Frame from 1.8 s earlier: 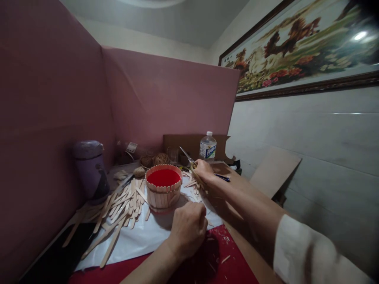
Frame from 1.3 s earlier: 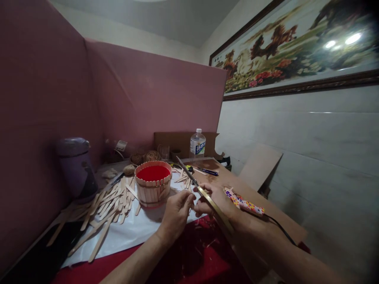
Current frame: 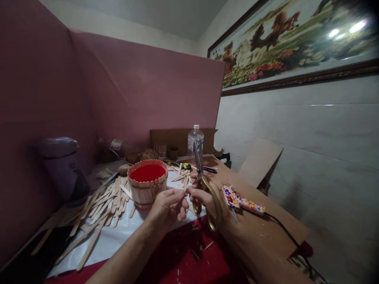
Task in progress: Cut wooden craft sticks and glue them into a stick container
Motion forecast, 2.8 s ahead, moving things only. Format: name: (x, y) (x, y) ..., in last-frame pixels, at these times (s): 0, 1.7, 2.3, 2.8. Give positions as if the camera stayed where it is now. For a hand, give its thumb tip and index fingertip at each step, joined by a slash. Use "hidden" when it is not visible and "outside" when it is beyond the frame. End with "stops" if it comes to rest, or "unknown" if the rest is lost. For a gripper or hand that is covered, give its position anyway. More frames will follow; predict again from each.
gold-handled scissors: (202, 180) (195, 204) (207, 184) (198, 187)
short wooden craft stick piece: (186, 189) (181, 181) (190, 198) (189, 193)
left hand: (187, 192)/(186, 199) (181, 186)/(179, 196) (189, 197)/(185, 203) (191, 193)/(187, 198)
right hand: (190, 188)/(192, 176) (192, 204)/(187, 217) (192, 196)/(195, 182) (187, 198)/(189, 183)

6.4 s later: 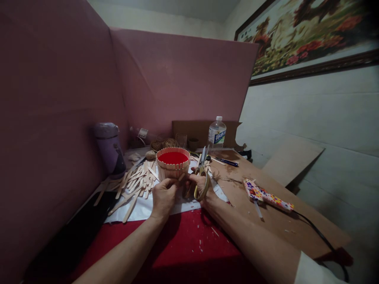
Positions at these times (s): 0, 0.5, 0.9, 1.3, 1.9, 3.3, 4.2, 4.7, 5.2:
gold-handled scissors: (201, 171) (206, 166) (201, 171) (214, 172) (229, 169) (216, 177) (219, 180) (221, 182) (219, 183)
short wooden craft stick piece: (183, 177) (184, 181) (189, 183) (196, 182) (207, 164) (204, 160) (206, 156) (206, 158) (208, 159)
left hand: (182, 181)/(181, 183) (178, 187)/(181, 187) (183, 188)/(185, 190) (192, 184)/(192, 186) (210, 166)/(203, 170) (210, 159)/(205, 165) (211, 161)/(206, 166) (212, 162)/(207, 167) (215, 162)/(209, 168)
right hand: (187, 175)/(193, 169) (192, 170)/(196, 160) (191, 183)/(192, 169) (200, 183)/(204, 169) (213, 166)/(215, 165) (210, 175)/(207, 185) unknown

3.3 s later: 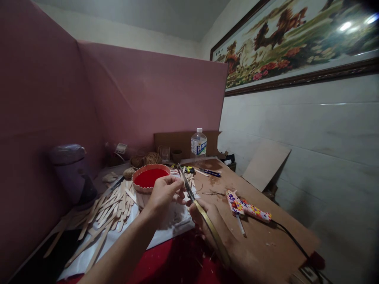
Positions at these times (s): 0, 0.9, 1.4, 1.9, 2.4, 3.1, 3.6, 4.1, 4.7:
gold-handled scissors: (195, 202) (198, 205) (200, 208) (199, 208) (210, 192) (210, 184) (206, 191) (202, 198) (195, 207)
short wooden craft stick piece: (183, 181) (185, 178) (185, 179) (187, 181) (192, 190) (195, 200) (190, 188) (179, 179) (180, 181)
left hand: (188, 180)/(185, 187) (190, 183)/(186, 188) (191, 184)/(187, 190) (193, 185)/(188, 191) (199, 194)/(189, 198) (200, 200)/(192, 198) (191, 189)/(188, 198) (183, 182)/(179, 190) (185, 183)/(181, 192)

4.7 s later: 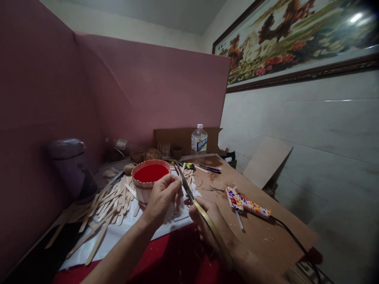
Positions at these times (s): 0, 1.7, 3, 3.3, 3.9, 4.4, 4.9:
gold-handled scissors: (194, 202) (194, 207) hidden (188, 196) (188, 229) stops
short wooden craft stick piece: (179, 177) (182, 174) (186, 188) (184, 192) (179, 200) (175, 201) (161, 187)
left hand: (184, 179)/(180, 187) (184, 184)/(178, 192) (191, 193)/(184, 199) (180, 205)/(180, 211) (173, 206)/(176, 208) (182, 203)/(181, 211) (154, 189)/(156, 190)

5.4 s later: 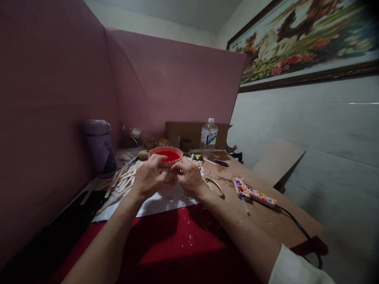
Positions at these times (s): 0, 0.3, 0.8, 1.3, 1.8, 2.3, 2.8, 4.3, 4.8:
red tub clad in craft sticks: (166, 165) (166, 165) (165, 165) (164, 163) (169, 167) (176, 171) (178, 168) (176, 162) (176, 163)
left hand: (164, 170)/(169, 161) (166, 171)/(170, 163) (167, 170)/(168, 164) (165, 168)/(164, 166) (168, 167)/(162, 160) (176, 162)/(169, 153) (181, 158)/(170, 151) (175, 154)/(175, 154) (175, 156)/(176, 154)
right hand: (176, 172)/(170, 173) (176, 172)/(171, 173) (175, 170)/(173, 171) (182, 166)/(178, 165) (185, 160)/(181, 155) (187, 161)/(188, 154) (185, 162)/(185, 152) (183, 167)/(182, 154) (183, 168)/(182, 154)

